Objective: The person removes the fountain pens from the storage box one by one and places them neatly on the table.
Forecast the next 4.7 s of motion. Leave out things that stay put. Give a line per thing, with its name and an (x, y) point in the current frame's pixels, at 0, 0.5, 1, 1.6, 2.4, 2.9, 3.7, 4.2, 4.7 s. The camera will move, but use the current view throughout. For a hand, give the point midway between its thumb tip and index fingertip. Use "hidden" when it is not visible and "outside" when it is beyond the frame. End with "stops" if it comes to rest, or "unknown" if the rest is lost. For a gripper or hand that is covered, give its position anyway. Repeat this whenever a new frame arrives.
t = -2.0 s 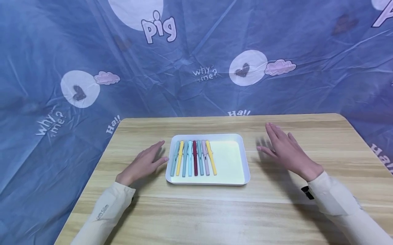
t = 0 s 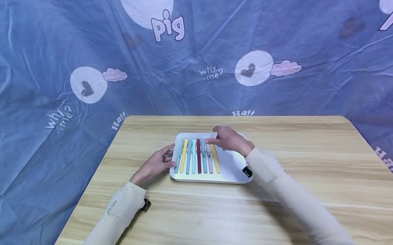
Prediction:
yellow fountain pen: (215, 157) (215, 157) (215, 156) (218, 155) (217, 152) (221, 144) (241, 132) (252, 136) (257, 142)
right hand: (214, 137) (216, 147) (218, 153) (220, 156) (220, 153) (224, 147) (245, 134) (255, 136) (261, 143)

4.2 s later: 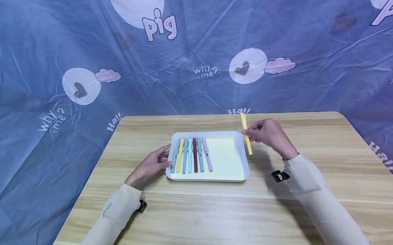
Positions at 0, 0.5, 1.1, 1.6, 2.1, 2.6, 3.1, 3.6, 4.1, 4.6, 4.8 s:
yellow fountain pen: (246, 134) (251, 141) (254, 153) (254, 155) (255, 156) (244, 152) stops
right hand: (250, 134) (255, 141) (258, 154) (259, 157) (259, 157) (263, 152) (259, 142) (250, 135) (236, 131) (225, 132) (221, 134)

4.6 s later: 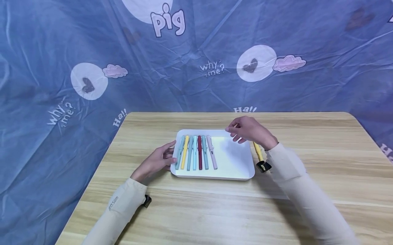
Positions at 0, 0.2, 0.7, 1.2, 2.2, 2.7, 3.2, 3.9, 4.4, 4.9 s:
right hand: (231, 131) (227, 132) (221, 137) (218, 143) (215, 150) (214, 151) (215, 152) (215, 153) (216, 150) (216, 147)

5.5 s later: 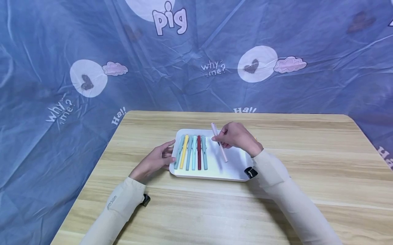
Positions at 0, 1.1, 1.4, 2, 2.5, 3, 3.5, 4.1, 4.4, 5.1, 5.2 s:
pale pink fountain pen: (219, 142) (240, 138) (244, 136) (256, 139) (264, 142) (267, 146) (267, 151) (264, 154) stops
right hand: (221, 142) (242, 136) (247, 135) (258, 137) (266, 139) (270, 145) (269, 152) stops

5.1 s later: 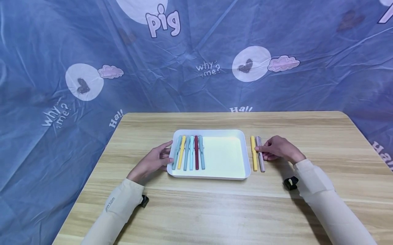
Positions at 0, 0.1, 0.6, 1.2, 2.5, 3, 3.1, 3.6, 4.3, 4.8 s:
right hand: (265, 153) (265, 153) (267, 153) (269, 154) (268, 134) (259, 129) (257, 128) (245, 129) (232, 130) (221, 133)

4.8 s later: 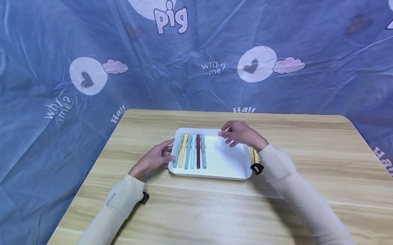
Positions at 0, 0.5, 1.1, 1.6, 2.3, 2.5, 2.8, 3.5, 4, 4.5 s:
right hand: (225, 133) (216, 140) (210, 148) (208, 150) (207, 153) (207, 153) (209, 153) (210, 153) (211, 152) (210, 149)

